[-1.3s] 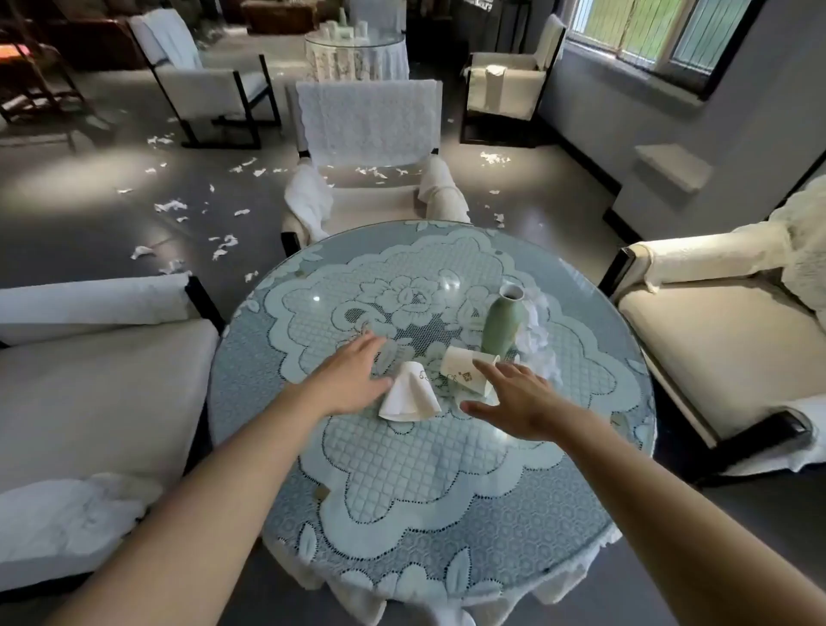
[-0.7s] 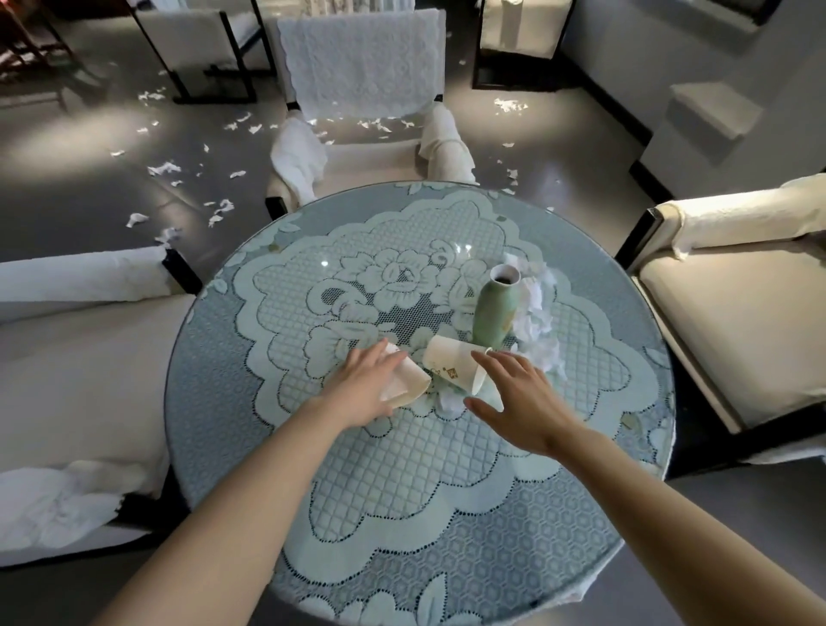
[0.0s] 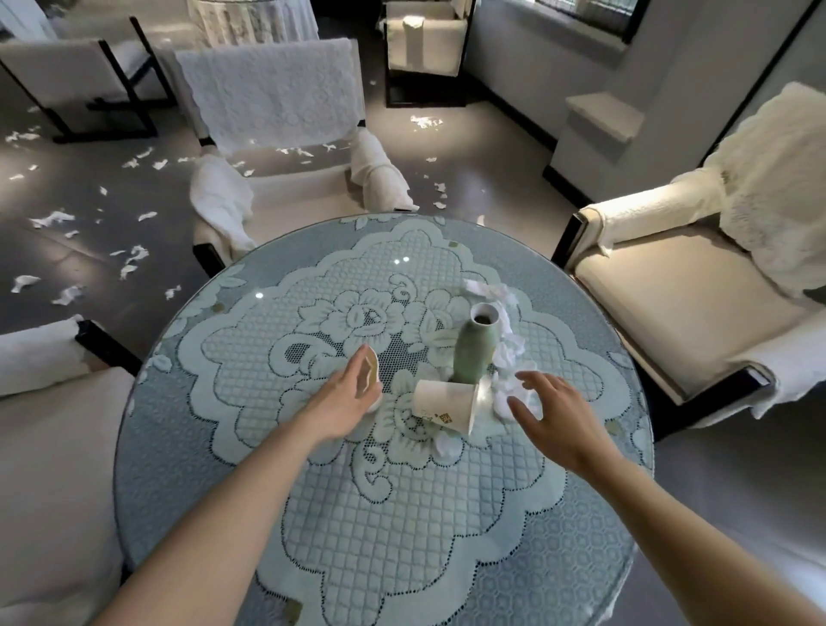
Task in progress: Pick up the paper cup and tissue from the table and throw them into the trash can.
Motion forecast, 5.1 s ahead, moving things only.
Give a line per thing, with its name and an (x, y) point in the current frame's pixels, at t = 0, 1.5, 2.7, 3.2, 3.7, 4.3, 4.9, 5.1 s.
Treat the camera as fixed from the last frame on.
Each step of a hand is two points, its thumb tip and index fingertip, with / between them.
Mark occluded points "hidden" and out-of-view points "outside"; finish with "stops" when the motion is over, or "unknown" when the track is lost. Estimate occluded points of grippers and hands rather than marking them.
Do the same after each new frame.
crushed white paper cup: (369, 376) (397, 358) (383, 382) (383, 382) (387, 369) (388, 410) (360, 421) (346, 421)
crumpled white tissue: (492, 294) (478, 306) (339, 345) (337, 382) (370, 386) (372, 419) (342, 427) (328, 430)
wad of white tissues: (514, 396) (514, 396) (514, 396) (514, 396) (506, 398) (540, 388) (518, 367) (506, 369)
left hand: (381, 384)/(366, 341) (403, 367)/(353, 335) (342, 359)/(345, 324) (360, 361)/(344, 383) (396, 393)/(382, 332) (373, 418)/(376, 378) (338, 429)/(348, 378) (325, 428)/(337, 376)
right hand: (507, 396)/(514, 370) (495, 299)/(494, 306) (351, 345)/(342, 319) (521, 421)/(516, 384) (492, 406)/(482, 332) (554, 376)/(542, 377) (524, 372)/(524, 359) (496, 377)/(513, 355)

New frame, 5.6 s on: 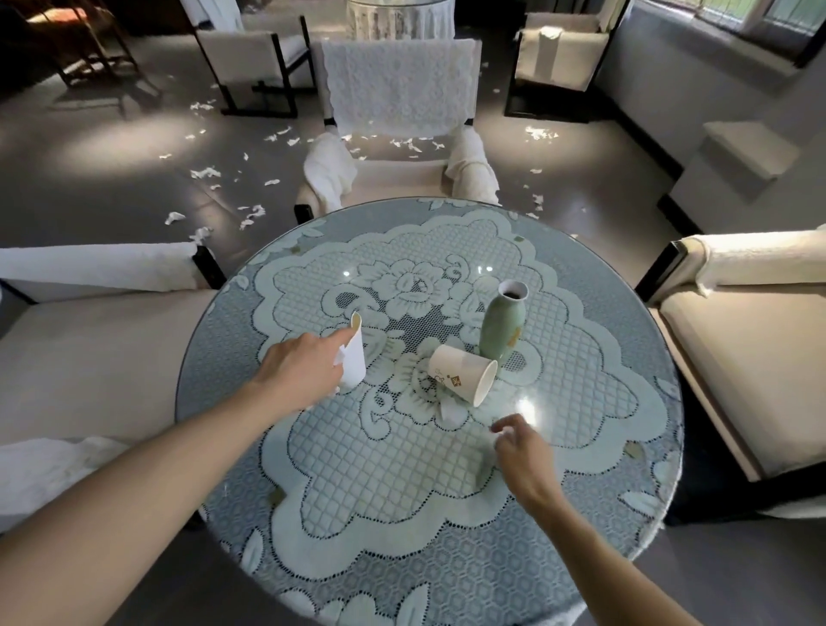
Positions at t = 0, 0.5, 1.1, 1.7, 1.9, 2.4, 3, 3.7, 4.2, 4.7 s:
crushed white paper cup: (352, 355) (321, 372) (339, 359) (334, 350) (357, 351) (653, 459) outside (668, 138) (623, 60) (558, 20)
white paper cup with logo: (463, 374) (463, 374) (463, 374) (443, 370) (463, 374) (780, 503) outside (706, 146) (642, 87) (582, 37)
crumpled white tissue: (339, 358) (307, 378) (324, 364) (319, 353) (335, 346) (604, 434) outside (648, 125) (606, 50) (549, 13)
wad of white tissues: (499, 436) (442, 420) (500, 398) (485, 377) (510, 362) outside outside (762, 101) (680, 49) (605, 9)
left hand: (332, 352)/(352, 318) (301, 373)/(320, 333) (317, 357)/(337, 323) (316, 346)/(333, 310) (339, 341)/(348, 317) (631, 440)/(609, 442) outside (660, 126)/(647, 126) (612, 55)/(608, 55) (552, 17)/(551, 14)
right hand: (503, 437)/(490, 424) (437, 423)/(447, 411) (482, 382)/(485, 392) (463, 371)/(466, 371) (483, 358)/(487, 369) outside outside (722, 123)/(725, 133) (654, 68)/(653, 78) (590, 25)/(590, 30)

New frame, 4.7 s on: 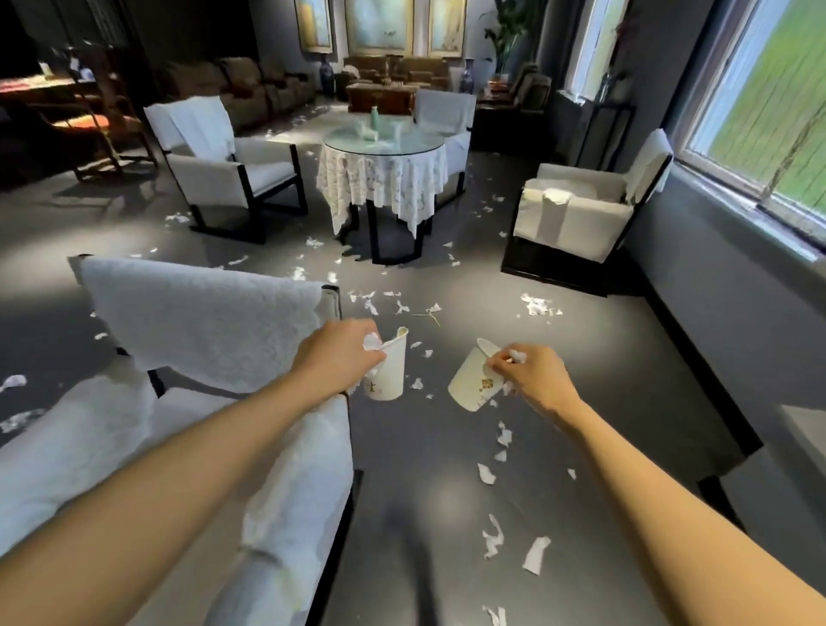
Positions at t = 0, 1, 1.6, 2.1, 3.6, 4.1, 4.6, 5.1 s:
crushed white paper cup: (387, 368) (480, 157) (498, 127) (498, 112) (540, 89) (544, 89) (541, 94) (547, 107)
white paper cup with logo: (476, 377) (507, 169) (516, 132) (513, 118) (550, 89) (551, 92) (550, 98) (553, 111)
crumpled white tissue: (372, 343) (470, 150) (493, 120) (493, 107) (537, 86) (542, 87) (540, 91) (547, 105)
wad of white tissues: (515, 358) (525, 159) (528, 124) (524, 111) (557, 85) (557, 88) (555, 96) (557, 111)
left hand: (381, 352)/(378, 349) (474, 152)/(473, 152) (495, 122)/(495, 123) (495, 110)/(495, 108) (539, 87)/(539, 86) (544, 88)/(543, 87) (541, 92)/(540, 92) (548, 106)/(546, 106)
right hand: (493, 361)/(492, 371) (514, 161)/(514, 166) (521, 127)/(521, 128) (518, 112)/(518, 114) (552, 85)/(553, 86) (553, 88)/(553, 90) (551, 97)/(551, 97) (554, 111)/(554, 111)

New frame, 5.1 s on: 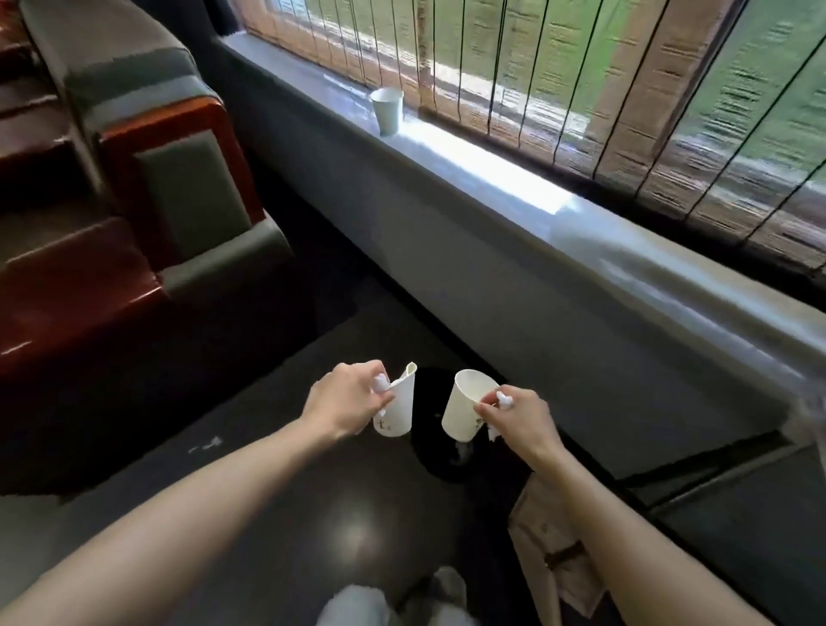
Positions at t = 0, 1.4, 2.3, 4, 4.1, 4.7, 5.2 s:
left hand: (392, 385)/(383, 392) (406, 342)/(413, 323) outside unknown
right hand: (477, 403)/(479, 411) (468, 357)/(470, 350) unknown

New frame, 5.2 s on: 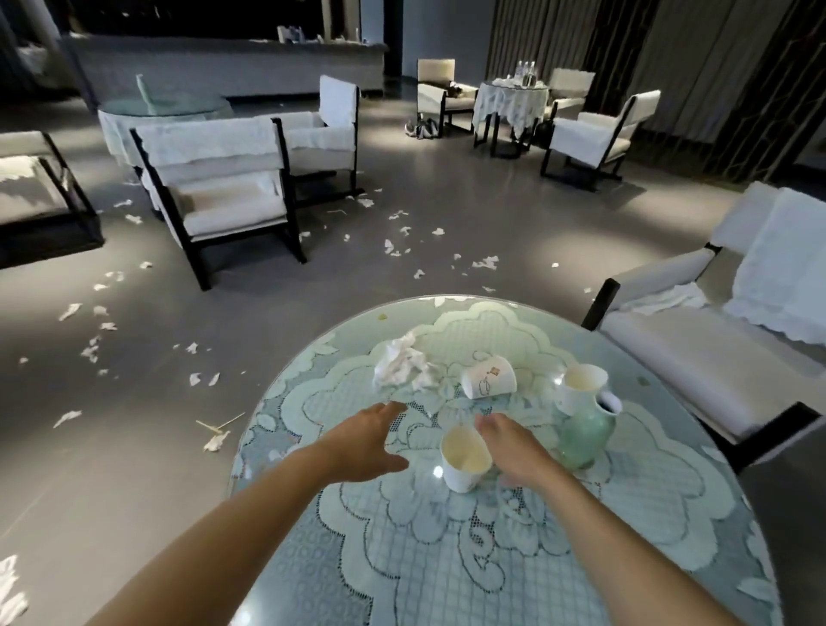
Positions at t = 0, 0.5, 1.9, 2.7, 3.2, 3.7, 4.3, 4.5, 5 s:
white paper cup: (465, 459) (396, 427) (334, 397) (340, 399) (337, 392) (349, 398) (369, 400) (372, 401) (362, 402)
white paper cup with red print: (489, 378) (482, 373) (457, 365) (407, 419) stops
large crumpled white tissue: (404, 365) (404, 365) (404, 365) (404, 365) (392, 361) (414, 346) (400, 388) (400, 384) (406, 396)
left hand: (409, 460)/(407, 399) (397, 442)/(402, 392) (338, 410)/(338, 366) (343, 407)/(339, 363) (338, 400)/(339, 357) (352, 405)/(351, 362) (382, 409)/(381, 356) (383, 411)/(386, 365) (354, 424)/(363, 366)
right hand: (476, 414)/(482, 423) (468, 365)/(483, 366) (441, 374)/(474, 356) (397, 352)/(412, 350) (378, 372)/(403, 329) (405, 344)/(406, 342) (395, 395)/(401, 367) (402, 388)/(408, 359) (414, 356)/(408, 353)

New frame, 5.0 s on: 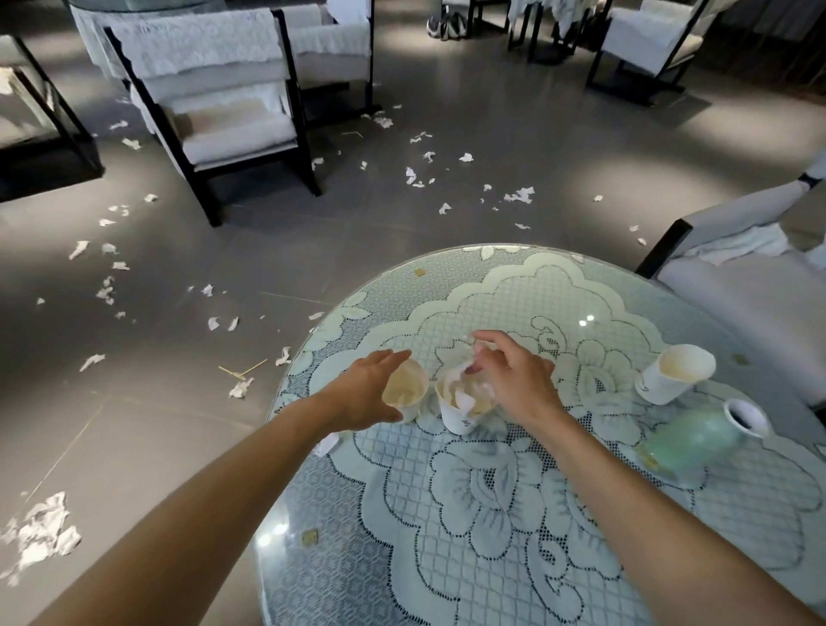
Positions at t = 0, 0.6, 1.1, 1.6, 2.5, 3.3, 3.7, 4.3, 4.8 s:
white paper cup: (407, 387) (405, 388) (462, 393) (485, 389) (471, 363) outside hidden hidden hidden
white paper cup with red print: (462, 404) (454, 404) (521, 413) (589, 404) (552, 357) outside hidden hidden hidden
white paper cup: (675, 374) (675, 374) (675, 374) (675, 374) (580, 303) outside hidden hidden hidden
large crumpled white tissue: (463, 386) (454, 396) (528, 402) (605, 385) (570, 331) outside hidden hidden hidden
left hand: (400, 420)/(408, 345) (399, 421)/(408, 345) (463, 418)/(465, 344) (480, 416)/(487, 344) (472, 395)/(471, 317) outside unknown
right hand: (477, 340)/(467, 332) (440, 406)/(452, 357) (508, 424)/(542, 347) (586, 386)/(659, 346) (547, 333)/(592, 282) outside unknown

